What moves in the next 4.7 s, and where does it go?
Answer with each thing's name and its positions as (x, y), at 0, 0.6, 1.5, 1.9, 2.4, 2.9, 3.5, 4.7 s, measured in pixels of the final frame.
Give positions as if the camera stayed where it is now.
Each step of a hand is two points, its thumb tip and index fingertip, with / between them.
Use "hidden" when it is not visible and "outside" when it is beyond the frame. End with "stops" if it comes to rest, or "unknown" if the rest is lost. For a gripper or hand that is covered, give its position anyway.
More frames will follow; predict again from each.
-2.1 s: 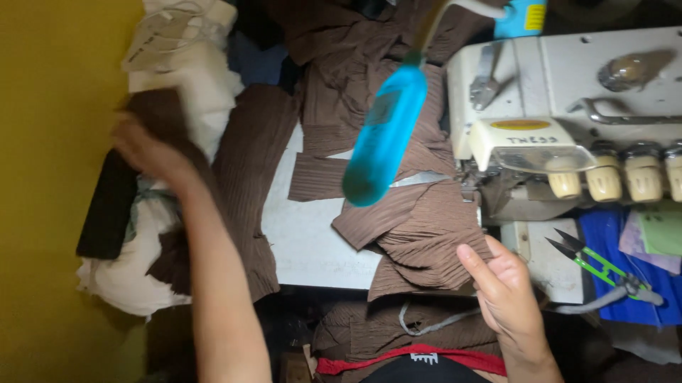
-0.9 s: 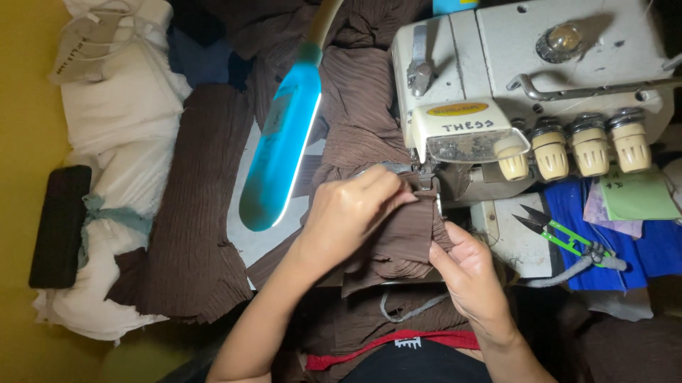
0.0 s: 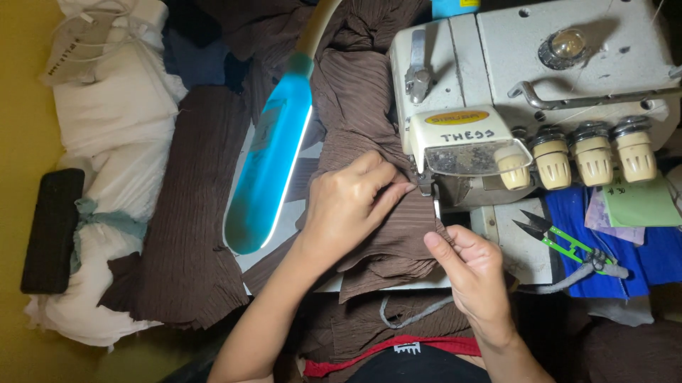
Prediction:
brown ribbed garment: (378, 261) (357, 202) (353, 202) (346, 202) (348, 167) (366, 179) (293, 47) (262, 94)
brown ribbed fabric strip: (341, 239) (335, 244) (333, 250) (329, 253) (322, 235) (301, 238) hidden hidden
left hand: (406, 183)/(387, 186) (398, 252)/(430, 224) (420, 262)/(432, 241) (415, 265)/(421, 244) (382, 214)/(407, 200) (362, 255)/(341, 238) (277, 70)/outside (323, 199)/(306, 212)
right hand: (430, 238)/(422, 238) (442, 238)/(428, 251) (427, 260)/(417, 228) (441, 246)/(443, 275) (430, 208)/(427, 255) (390, 254)/(399, 272) (389, 255)/(412, 277) outside

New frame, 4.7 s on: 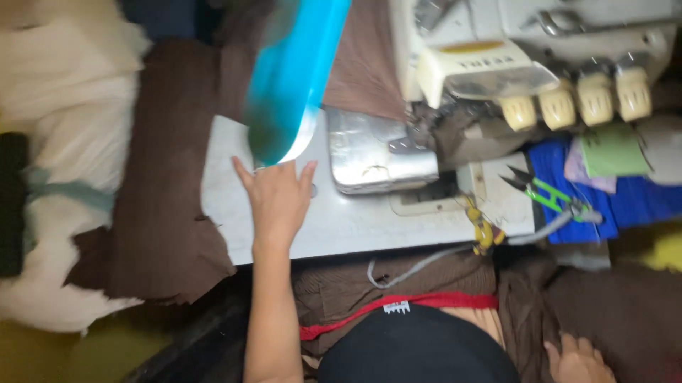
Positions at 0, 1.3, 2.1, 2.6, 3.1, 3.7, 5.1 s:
brown ribbed garment: hidden hidden hidden hidden (381, 279) (354, 221) (352, 190)
left hand: (313, 164)/(294, 179) (325, 169)/(308, 140) (305, 191)/(306, 179) (413, 328)/(427, 296) (359, 272)/(368, 264) (349, 241)/(352, 229) (329, 213)/(302, 191)
right hand: (546, 345)/(559, 341) (549, 333)/(546, 319) (545, 346)/(546, 348) unknown

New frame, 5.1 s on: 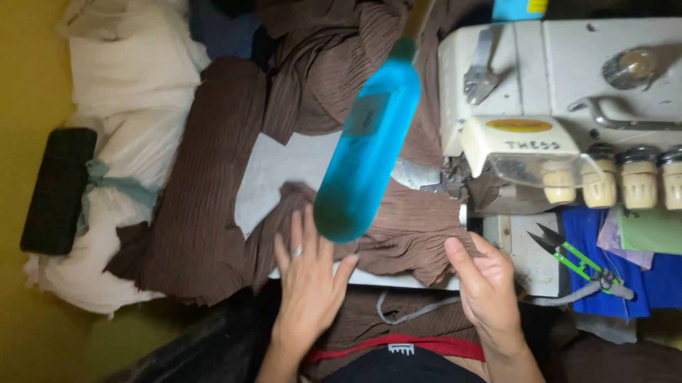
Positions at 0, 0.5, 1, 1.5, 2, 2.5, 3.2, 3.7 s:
brown ribbed garment: (378, 234) (378, 204) (384, 225) (387, 223) (387, 217) (360, 200) (369, 195) (373, 193)
brown ribbed fabric strip: (202, 181) (202, 181) (202, 181) (226, 167) (238, 171) (357, 227) (359, 236) (364, 223)
left hand: (353, 253)/(329, 227) (444, 250)/(441, 204) (387, 222)/(386, 193) (246, 92)/(227, 99) (247, 95)/(245, 95) (445, 195)/(439, 194) (443, 205)/(432, 209) (451, 187)/(425, 195)
right hand: (451, 242)/(441, 225) (453, 244)/(444, 225) (469, 234)/(452, 250) (468, 229)/(451, 250) (461, 241)/(448, 248) (459, 248)/(447, 248) (451, 253)/(443, 262) (460, 239)/(450, 251)

